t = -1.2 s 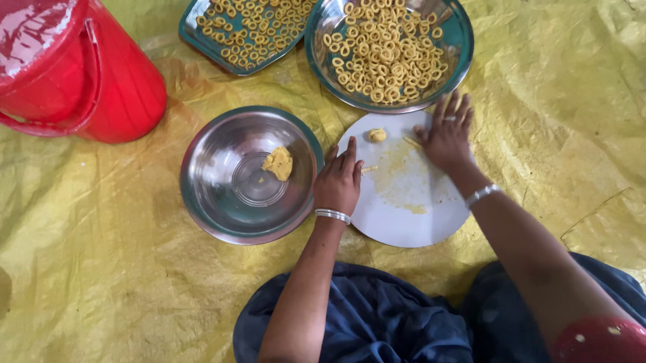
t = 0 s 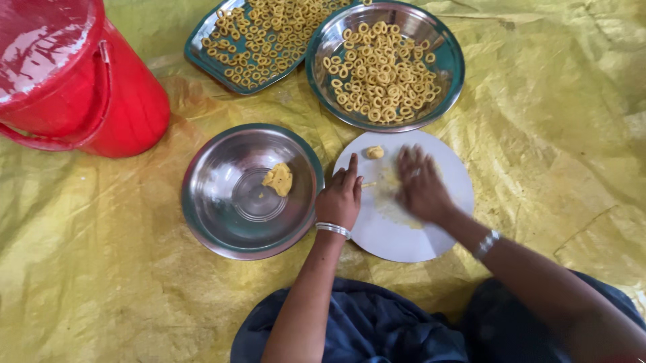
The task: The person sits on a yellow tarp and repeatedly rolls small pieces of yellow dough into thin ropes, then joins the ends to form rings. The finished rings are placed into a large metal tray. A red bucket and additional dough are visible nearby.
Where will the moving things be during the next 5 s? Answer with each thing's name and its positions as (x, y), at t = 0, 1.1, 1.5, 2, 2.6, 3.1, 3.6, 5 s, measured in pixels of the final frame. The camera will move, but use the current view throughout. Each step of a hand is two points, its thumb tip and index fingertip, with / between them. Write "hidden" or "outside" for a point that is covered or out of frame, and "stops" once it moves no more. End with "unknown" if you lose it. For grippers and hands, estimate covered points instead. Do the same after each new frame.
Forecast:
thin yellow dough rope: hidden hidden hidden hidden hidden (385, 185) (407, 152) (406, 163)
right hand: (392, 194)/(402, 153) (385, 221)/(385, 177) (384, 227)/(386, 184) (389, 205)/(398, 165) (393, 201)/(403, 162) (382, 192)/(398, 156) (404, 130)/(433, 103) (401, 177)/(423, 139)

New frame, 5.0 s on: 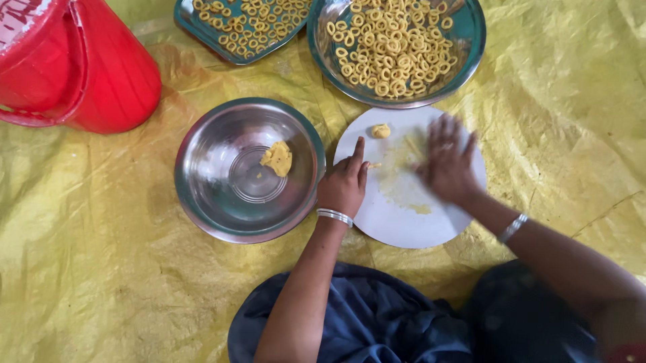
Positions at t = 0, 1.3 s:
right hand: (410, 165)/(436, 125) (415, 160)/(419, 126)

